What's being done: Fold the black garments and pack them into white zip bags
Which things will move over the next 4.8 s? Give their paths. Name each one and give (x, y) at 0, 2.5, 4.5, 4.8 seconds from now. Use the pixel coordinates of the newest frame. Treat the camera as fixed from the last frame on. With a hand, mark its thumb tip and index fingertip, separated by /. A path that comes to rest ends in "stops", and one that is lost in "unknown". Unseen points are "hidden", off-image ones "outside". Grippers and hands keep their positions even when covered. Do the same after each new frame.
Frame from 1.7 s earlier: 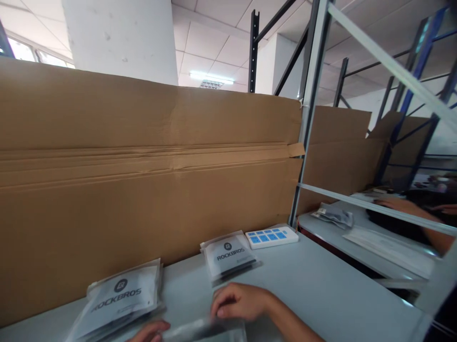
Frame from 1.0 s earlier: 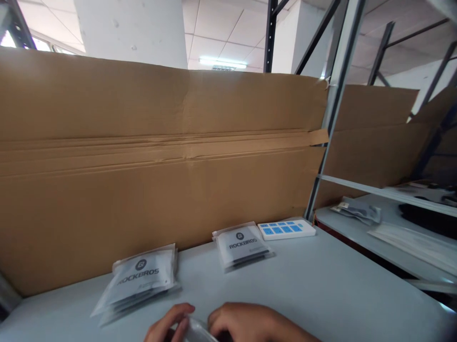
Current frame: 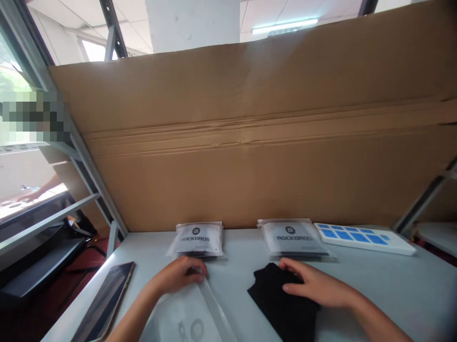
frosted ROCKBROS zip bag: (189, 318) (162, 321) stops
black garment: (284, 302) (286, 304) (290, 328) (288, 327)
left hand: (201, 279)/(206, 281) (208, 302)/(216, 303) (246, 338)/(261, 326) (243, 318)/(254, 323)

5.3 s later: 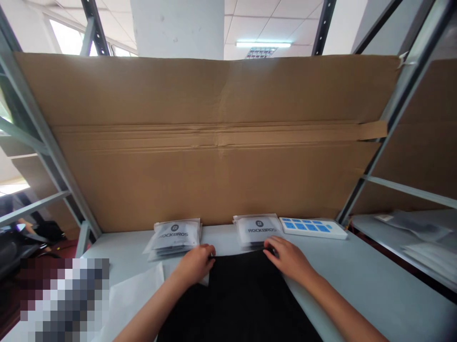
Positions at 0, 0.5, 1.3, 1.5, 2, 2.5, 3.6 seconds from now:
black garment: (239, 304) (236, 298) (238, 295) (237, 295) (237, 297) (240, 304) (245, 315)
frosted ROCKBROS zip bag: (174, 236) (174, 236) (162, 238) (176, 237) (182, 235) stops
left hand: (210, 261)/(215, 261) (197, 268)/(204, 267) (167, 251)/(178, 244) (185, 245)/(196, 238) (191, 253)/(202, 245) (213, 263)/(217, 262) (182, 313)/(183, 319)
right hand: (267, 250)/(265, 252) (268, 250)/(266, 256) (267, 255)/(263, 255) (267, 255)/(263, 255) (267, 256)/(264, 256) (277, 256)/(270, 253) (304, 304)/(298, 304)

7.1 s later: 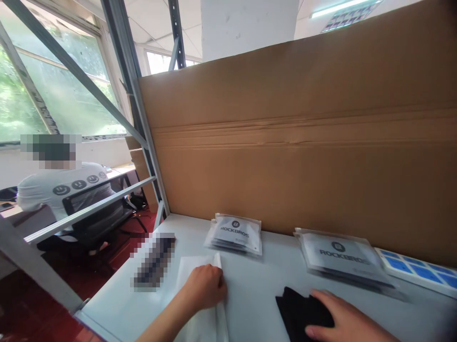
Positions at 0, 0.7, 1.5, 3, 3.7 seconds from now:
frosted ROCKBROS zip bag: (200, 299) (257, 292) (271, 287) (278, 291) (286, 303)
left hand: (218, 284)/(219, 292) (273, 296)/(267, 278) (282, 339)/(279, 273) outside/(295, 290) (273, 299)/(278, 278)

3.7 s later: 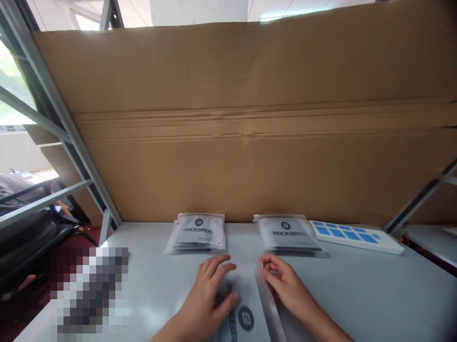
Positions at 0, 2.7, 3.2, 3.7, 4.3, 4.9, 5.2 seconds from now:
frosted ROCKBROS zip bag: (239, 314) hidden (221, 275) (194, 227) (198, 225) (194, 226) (194, 226)

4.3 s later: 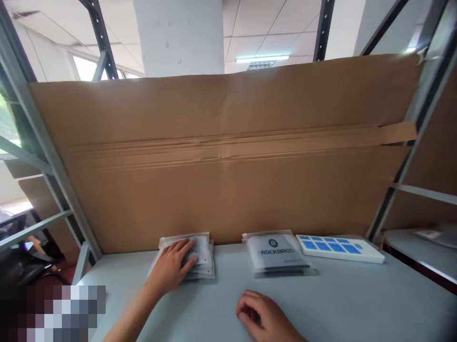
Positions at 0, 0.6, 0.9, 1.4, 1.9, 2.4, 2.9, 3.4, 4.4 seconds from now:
frosted ROCKBROS zip bag: (276, 252) (276, 252) (276, 252) (276, 252) (276, 252) (276, 252) (276, 251) (243, 317) outside
left hand: (194, 257)/(195, 242) (223, 341)/(230, 324) outside/(229, 325) outside/(229, 324) (217, 341)/(229, 324) (217, 340)/(229, 323) (217, 341)/(228, 325) (211, 293)/(210, 300) outside/(237, 334)
right hand: (245, 319)/(239, 322) (247, 320)/(239, 324) (249, 324)/(236, 318) (248, 322)/(235, 316) (248, 319)/(237, 315) (277, 287)/(257, 274) (280, 263)/(266, 255) (239, 341)/outside outside

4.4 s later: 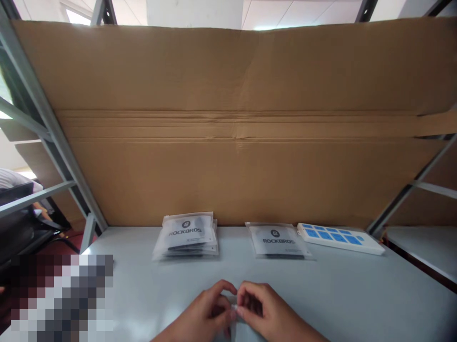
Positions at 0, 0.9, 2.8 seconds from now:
left hand: (244, 314)/(238, 303) (209, 277)/(215, 282) (225, 286)/(219, 290)
right hand: (237, 314)/(239, 315) (285, 307)/(289, 302) (266, 267)/(256, 254)

